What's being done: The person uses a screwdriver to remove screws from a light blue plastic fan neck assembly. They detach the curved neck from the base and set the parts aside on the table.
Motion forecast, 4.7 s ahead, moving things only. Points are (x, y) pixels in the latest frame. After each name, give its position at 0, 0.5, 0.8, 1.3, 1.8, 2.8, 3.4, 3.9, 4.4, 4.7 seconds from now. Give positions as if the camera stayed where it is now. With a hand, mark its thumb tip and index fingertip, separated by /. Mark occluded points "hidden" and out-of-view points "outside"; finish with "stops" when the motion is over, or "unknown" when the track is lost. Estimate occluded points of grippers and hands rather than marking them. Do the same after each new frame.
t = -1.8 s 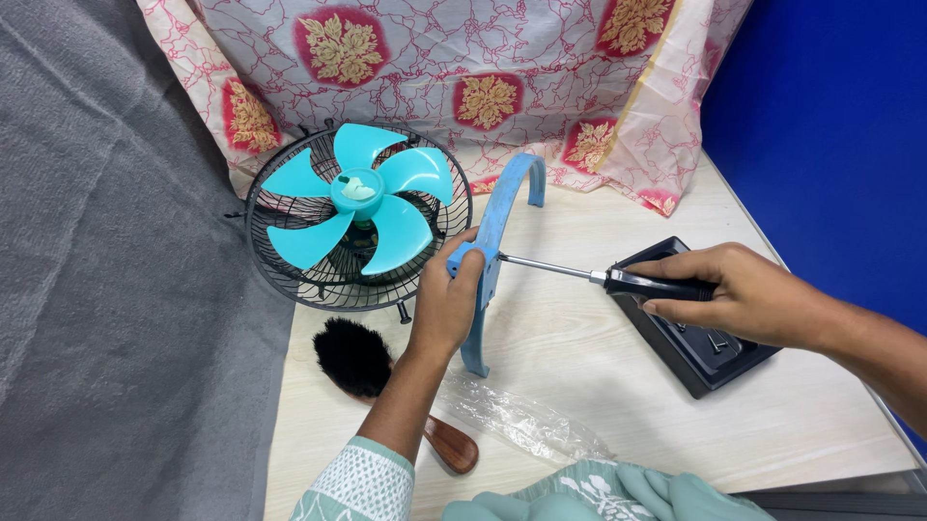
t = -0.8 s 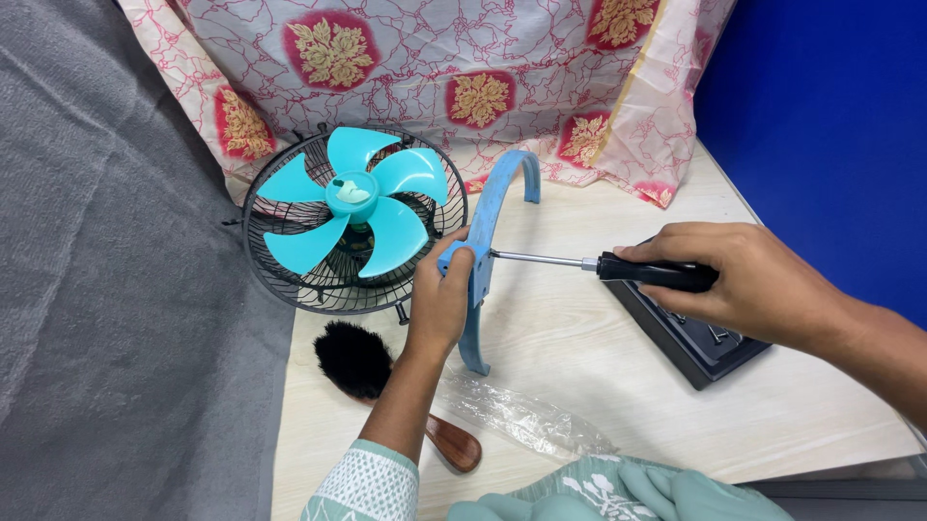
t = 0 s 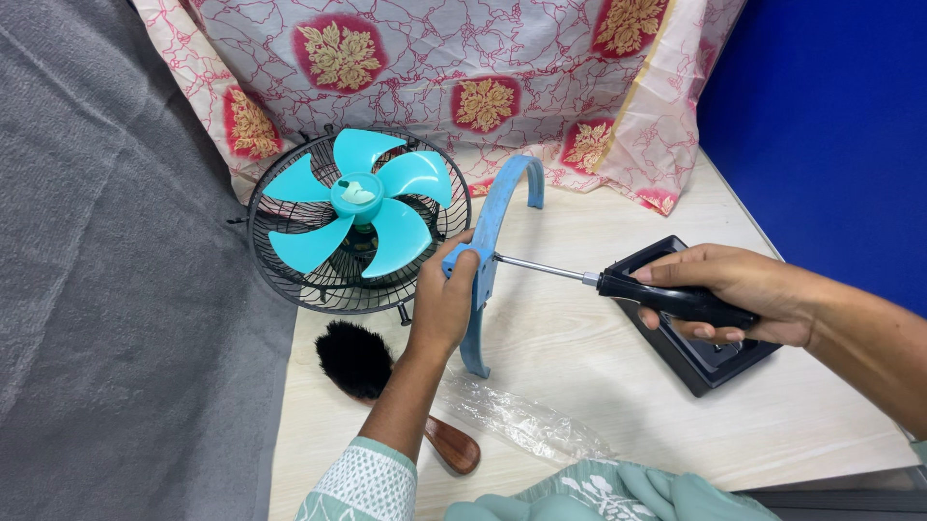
left hand: (474, 252)/(481, 235) (476, 246)/(483, 236) (459, 251)/(481, 237) (500, 272)/(483, 238) (491, 274)/(481, 237) (494, 280)/(484, 238) (499, 284)/(490, 242) (497, 280)/(489, 240) stops
right hand: (632, 269)/(635, 310) (627, 301)/(613, 265) (647, 283)/(649, 319) (640, 286)/(631, 311) (630, 307)/(616, 265) (630, 311)/(617, 266) (649, 284)/(635, 308) (640, 320)/(628, 288) (660, 289)/(636, 302) (635, 319)/(612, 267)

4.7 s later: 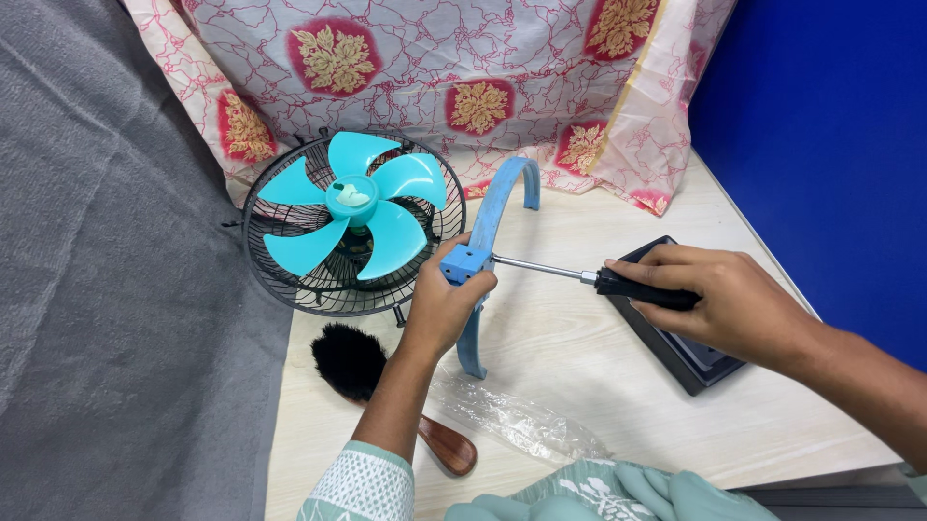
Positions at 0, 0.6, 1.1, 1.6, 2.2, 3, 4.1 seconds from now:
right hand: (631, 316)/(608, 265) (666, 285)/(613, 277) (620, 313)/(589, 265) (652, 282)/(649, 324) (653, 315)/(637, 281) (648, 316)/(616, 268) (648, 317)/(642, 281)

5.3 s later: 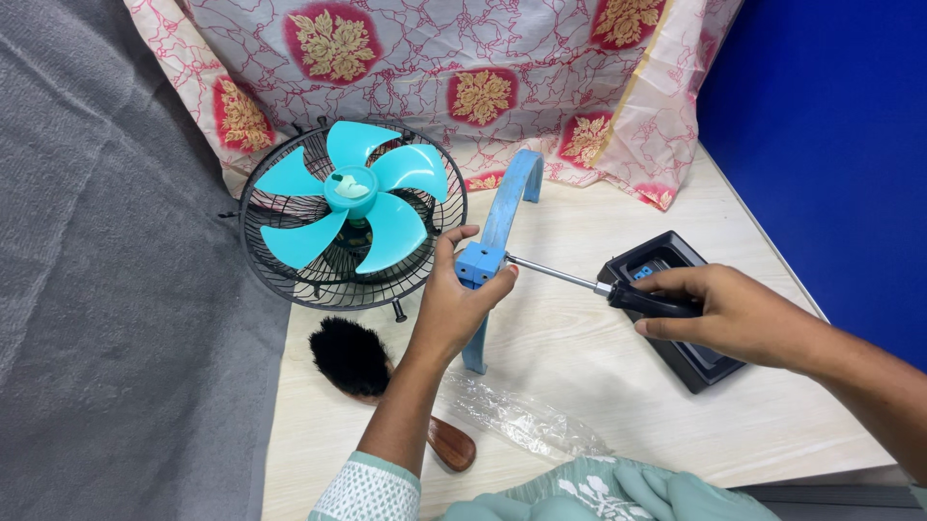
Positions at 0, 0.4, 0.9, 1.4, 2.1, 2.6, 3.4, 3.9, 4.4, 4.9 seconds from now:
light blue curved plastic fan neck assembly: (491, 253) (497, 258) (590, 239) (621, 255) (504, 235) (497, 236) (482, 242) (490, 243) (484, 245) (469, 238)
black-handled screwdriver: (633, 300) (629, 305) (684, 254) (706, 224) (653, 263) (644, 279) (626, 307) (630, 301) (617, 300) (629, 278)
left hand: (514, 272)/(474, 230) (464, 238)/(512, 250) (656, 262)/(583, 237) (670, 285)/(606, 224) (539, 241)/(494, 223) (532, 242)/(484, 211) (519, 249)/(469, 226) (525, 266)/(488, 240) (516, 266)/(481, 237) (501, 240)/(461, 217)
right hand: (632, 331)/(634, 300) (626, 328)/(624, 324) (690, 277)/(663, 273) (676, 261)/(671, 243) (658, 285)/(646, 289) (651, 303)/(641, 292) (629, 328)/(629, 340) (641, 330)/(646, 311) (626, 294)/(606, 319) (627, 295)/(624, 302)

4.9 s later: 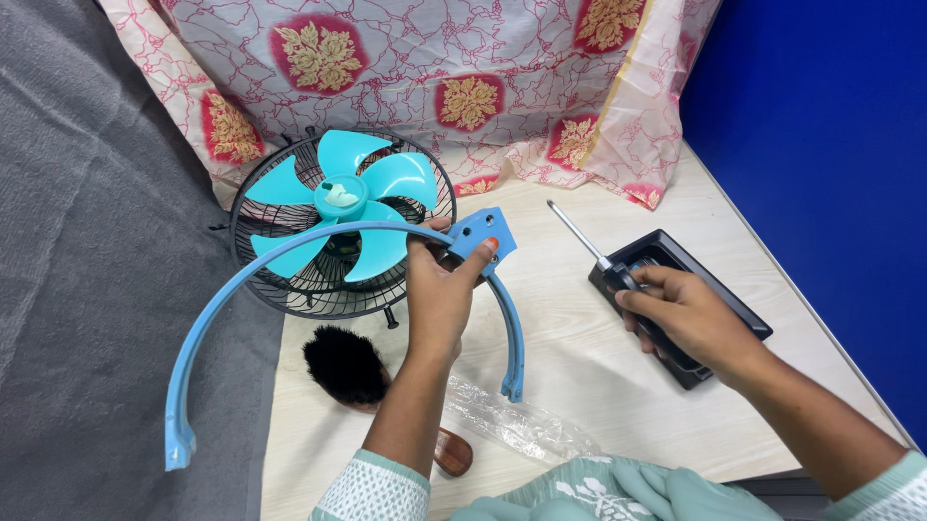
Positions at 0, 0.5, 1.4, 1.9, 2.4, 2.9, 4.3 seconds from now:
light blue curved plastic fan neck assembly: (459, 243) (490, 240) (601, 247) (560, 263) (539, 271) (542, 272) (519, 260)
black-handled screwdriver: (618, 278) (578, 309) (592, 316) stops
left hand: (491, 244)/(451, 222) (519, 237)/(489, 214) (607, 243)/(614, 170) (542, 249)/(558, 228) (553, 287)/(530, 234) (550, 291)/(529, 240) (500, 279)/(502, 237)
right hand: (617, 295)/(615, 301) (581, 332)/(591, 303) (693, 245)/(637, 192) (580, 290)/(566, 245) (558, 300)/(539, 254) (567, 303)/(544, 256) (548, 327)/(537, 277)

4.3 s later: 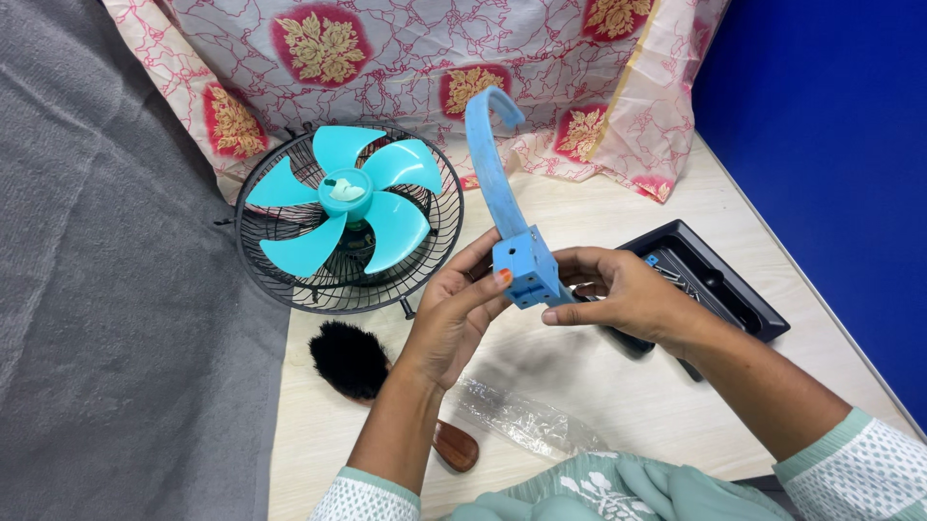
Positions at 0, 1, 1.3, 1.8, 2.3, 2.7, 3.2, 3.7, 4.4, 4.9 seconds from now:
light blue curved plastic fan neck assembly: (523, 256) (543, 259) (543, 263) (547, 280) (521, 300) (514, 300) stops
left hand: (503, 276)/(505, 233) (542, 289)/(522, 238) (540, 292)/(525, 238) (541, 276)/(533, 238) (451, 202)/(466, 251) (450, 203)/(456, 256) (459, 200)/(460, 254) (450, 201)/(453, 256) (431, 197)/(435, 252) (444, 199)/(446, 254)
right hand: (552, 323)/(541, 273) (587, 281)/(581, 251) (580, 287)/(578, 251) (560, 269)/(549, 266) (524, 297)/(528, 285) (521, 292)/(533, 302) (523, 291)/(535, 301) (521, 289)/(533, 290) (602, 334)/(583, 294) (540, 311)/(531, 291)

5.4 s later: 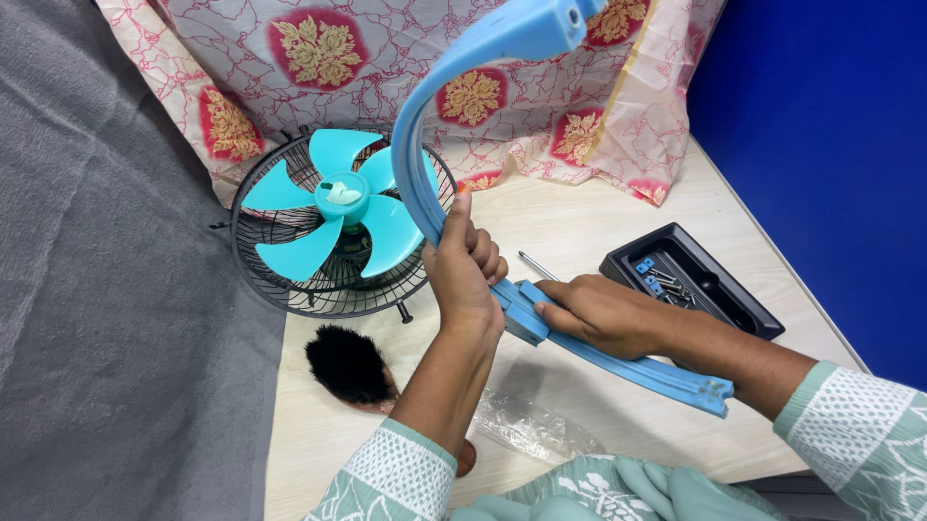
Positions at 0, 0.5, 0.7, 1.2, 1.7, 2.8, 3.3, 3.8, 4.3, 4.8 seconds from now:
light blue curved plastic fan neck assembly: (513, 302) (518, 300) (519, 299) (522, 295) (525, 288) (523, 277) (523, 274) (515, 269) (496, 260) (451, 253)
left hand: (463, 192)/(457, 247) (474, 208)/(457, 252) (474, 211)/(456, 250) (490, 197)/(473, 234) (484, 193)/(466, 230) (463, 177)/(443, 226) (461, 178)/(442, 224) (461, 177)/(440, 220) (447, 175)/(430, 218) (409, 177)/(393, 219)
right hand: (537, 308)/(536, 303) (544, 306)/(547, 301) (547, 308)/(545, 295) (537, 292)/(537, 284) (542, 280)/(540, 277) (548, 245)/(531, 299) (550, 249)/(540, 299) (554, 256)/(540, 307) (553, 263)/(543, 311) (565, 278)/(556, 323)

